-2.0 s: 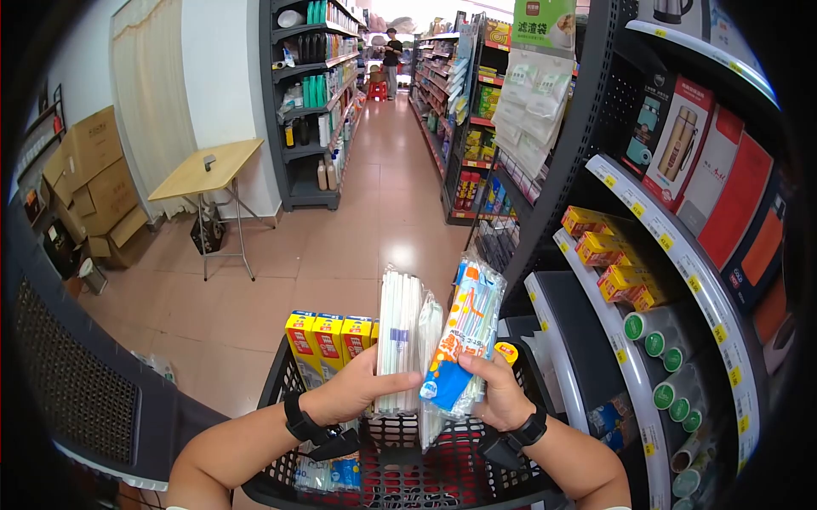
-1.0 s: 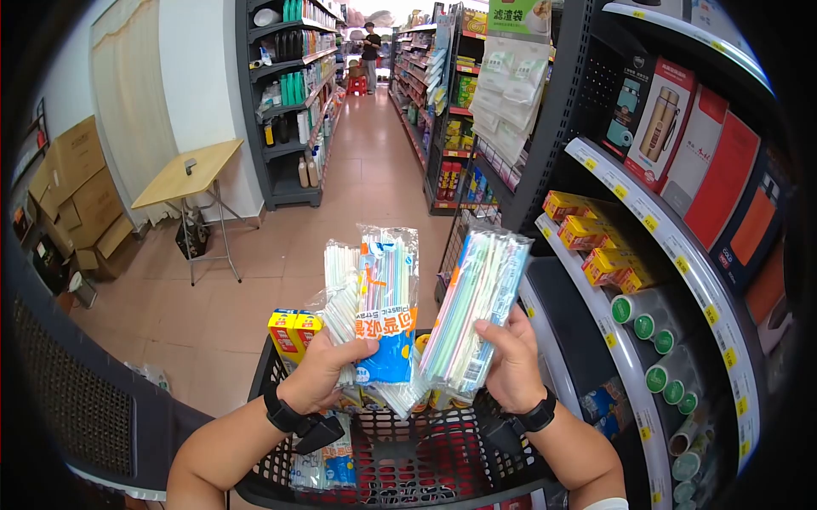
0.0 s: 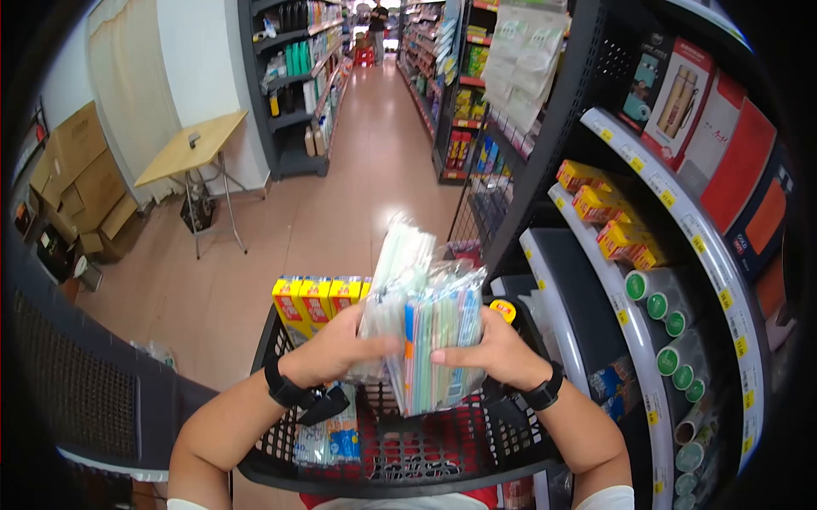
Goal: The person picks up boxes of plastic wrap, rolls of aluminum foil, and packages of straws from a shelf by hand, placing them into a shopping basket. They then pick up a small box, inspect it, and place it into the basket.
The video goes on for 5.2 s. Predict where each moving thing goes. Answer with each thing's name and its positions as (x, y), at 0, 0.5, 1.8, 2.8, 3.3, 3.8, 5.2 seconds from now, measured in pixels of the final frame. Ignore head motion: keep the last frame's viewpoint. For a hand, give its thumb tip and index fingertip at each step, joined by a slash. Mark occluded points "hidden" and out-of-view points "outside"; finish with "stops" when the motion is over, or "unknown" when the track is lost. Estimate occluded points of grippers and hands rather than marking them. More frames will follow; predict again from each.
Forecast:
bunch of colored straw packs: (437, 347) (433, 366) (422, 427) stops
clear pack of pale straws: (400, 280) (357, 261) (405, 309) (366, 434) stops
blue and orange straw packs: (615, 386) (615, 386) (615, 386) (615, 386) (615, 386) (614, 366) (464, 301)
left hand: (398, 339)/(413, 311) (338, 259)/(376, 266) (405, 319)/(409, 308) (372, 289)/(378, 267) (363, 291)/(377, 268) (366, 293)/(379, 272) (393, 330)/(414, 302)
right hand: (433, 360)/(426, 320) (437, 382)/(418, 345) (466, 304)/(437, 323) (411, 391)/(416, 366) (604, 392)/(615, 384) (598, 370)/(611, 361) (463, 366)/(469, 305)

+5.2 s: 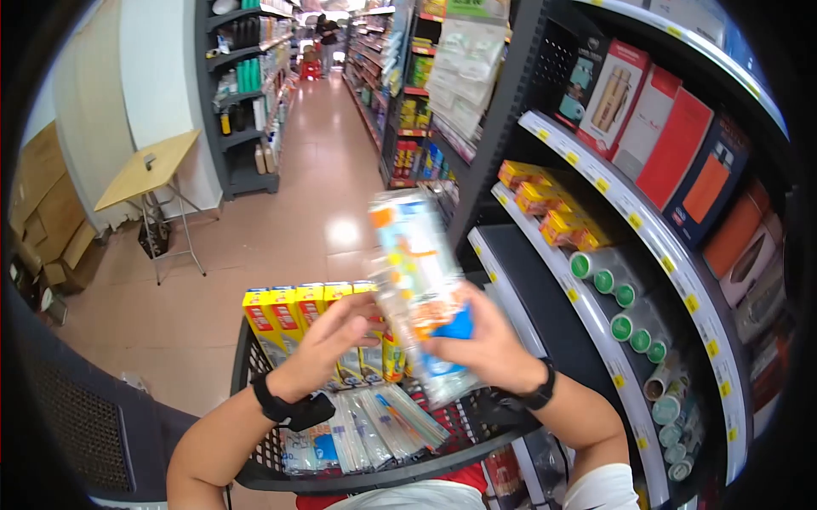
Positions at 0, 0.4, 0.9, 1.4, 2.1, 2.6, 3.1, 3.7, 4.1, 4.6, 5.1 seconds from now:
blue and orange straw packs: (421, 293) (354, 320) (306, 336) (366, 419) (390, 408) stops
left hand: (362, 321)/(377, 297) (359, 328)/(363, 309) (321, 357)/(313, 326) (383, 407)/(375, 389) (365, 374)/(367, 363) (369, 371)/(370, 361) (361, 367)/(361, 360) (355, 384)/(355, 380) (343, 391)/(340, 390) (319, 401)/(312, 399) (327, 382)/(320, 380)
right hand: (428, 345)/(426, 293) (467, 337)/(467, 317) (550, 405)/(546, 405) (529, 384)/(521, 384) (535, 360)/(512, 354) (491, 354)/(492, 336) (499, 371)/(492, 373) (449, 412)/(453, 411) (442, 412)/(444, 411) (443, 420)/(445, 415) (449, 419)/(451, 416)

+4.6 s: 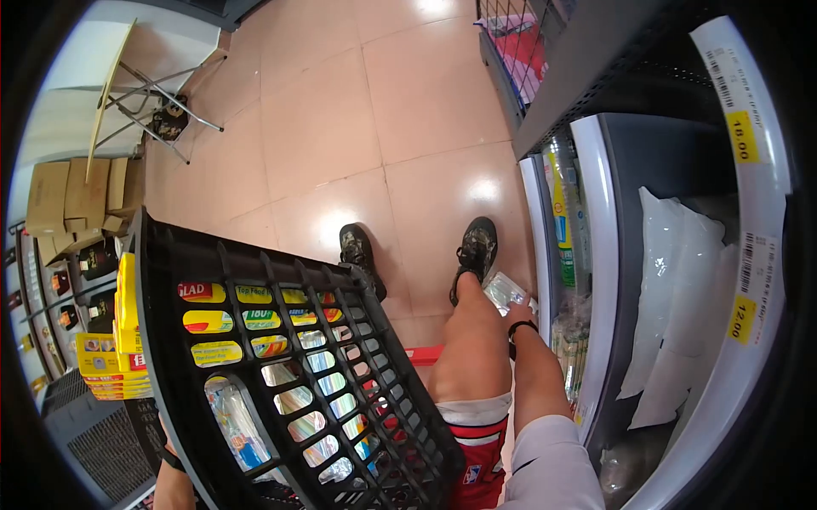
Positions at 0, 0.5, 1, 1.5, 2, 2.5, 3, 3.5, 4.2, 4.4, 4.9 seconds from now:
straw pack with purple print: (508, 295) (506, 299) (541, 321) outside hidden hidden (92, 460) (95, 457) (114, 446) (108, 441) (93, 443)
left hand: (203, 413)/(196, 409) (189, 407)/(183, 403) outside outside unknown
right hand: (499, 319)/(508, 306) (504, 325)/(513, 315) (516, 360)/(534, 344) outside unknown

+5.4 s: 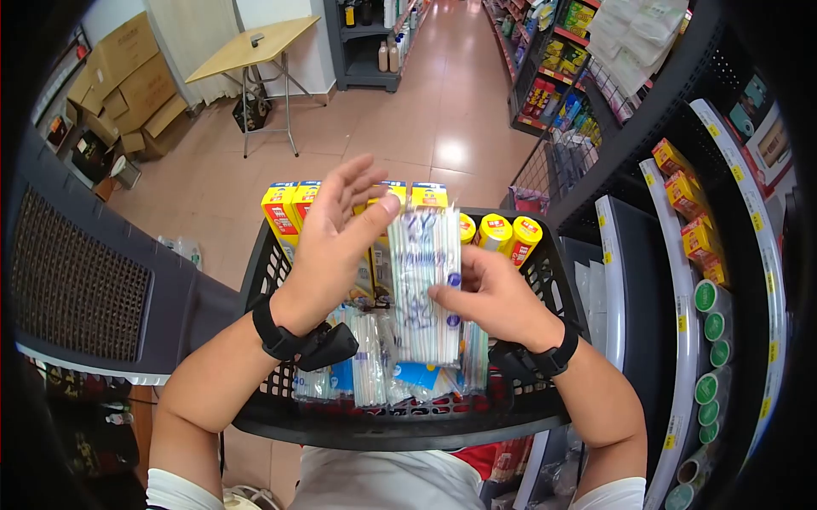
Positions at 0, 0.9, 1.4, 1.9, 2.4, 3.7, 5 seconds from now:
blue and orange straw packs: (419, 377) (428, 349) (429, 355) (453, 350) (455, 354) (468, 368) (468, 368)
straw pack with purple print: (425, 286) (376, 361) stops
yellow Glad foil box: (282, 219) (282, 219) (282, 219) (282, 219) (282, 219) (293, 255) (545, 207)
left hand: (387, 199)/(373, 161) (384, 199)/(387, 167) (396, 210)/(400, 173) (391, 201)/(398, 171) (363, 183)/(368, 153) (269, 250)/(279, 198) (445, 294)/(442, 243)
right hand: (436, 287)/(432, 266) (443, 332)/(463, 328) (438, 330)/(445, 327) (459, 325)/(472, 318) (440, 309)/(459, 298) (378, 364)/(387, 355) (556, 211)/(547, 201)

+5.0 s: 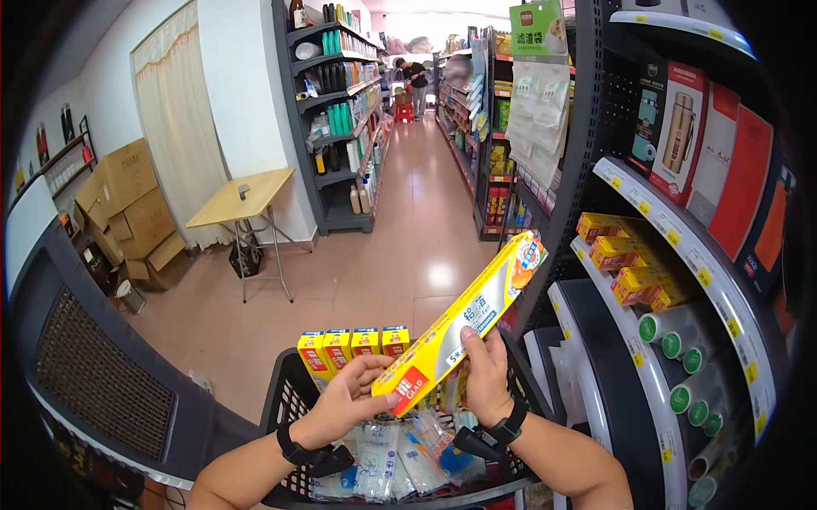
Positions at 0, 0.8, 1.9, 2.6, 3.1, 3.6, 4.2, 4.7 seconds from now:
yellow Glad foil box: (460, 325) (424, 332) (407, 332) (431, 332) (418, 341) (437, 322) (533, 286) (575, 282)
left hand: (396, 396)/(394, 365) (399, 402)/(400, 374) (384, 400)/(395, 368) (386, 389)/(393, 363) (371, 367)/(394, 362) (376, 373)/(391, 354) (384, 388)/(396, 371) (396, 399)/(403, 388)
right hand: (463, 327)/(461, 320) (429, 348)/(432, 329) (429, 349)/(423, 334) (437, 345)/(430, 334) (429, 345)/(423, 343) (436, 337)/(442, 325) (538, 283)/(526, 290) (592, 273)/(586, 281)

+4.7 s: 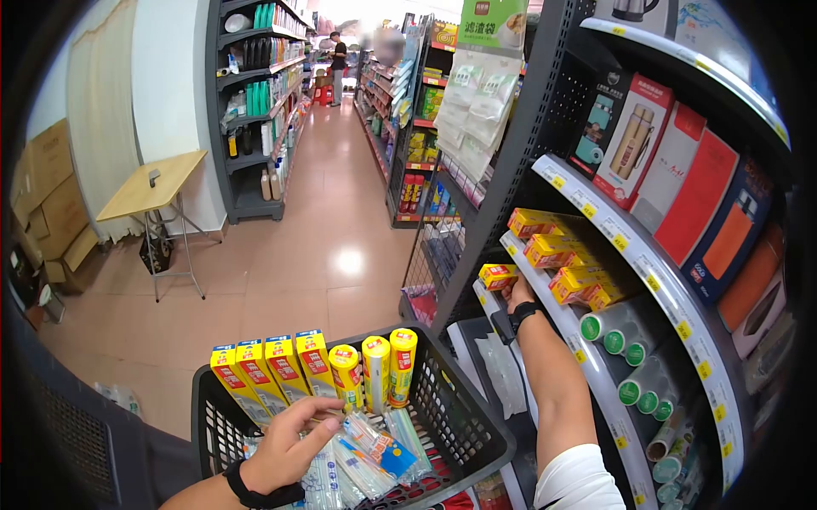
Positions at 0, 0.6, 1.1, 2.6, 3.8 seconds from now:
yellow Glad foil box: (239, 385) (239, 385) (239, 385) (245, 403) (373, 336)
left hand: (334, 424)/(338, 408) (338, 422)/(346, 408) (339, 437)/(340, 417) (234, 401)/(228, 364) (352, 402)/(352, 380)
right hand: (520, 267)/(513, 275) (524, 269)/(518, 274) (501, 288)/(495, 294) (349, 372)/(347, 364) (388, 329)/(386, 322)

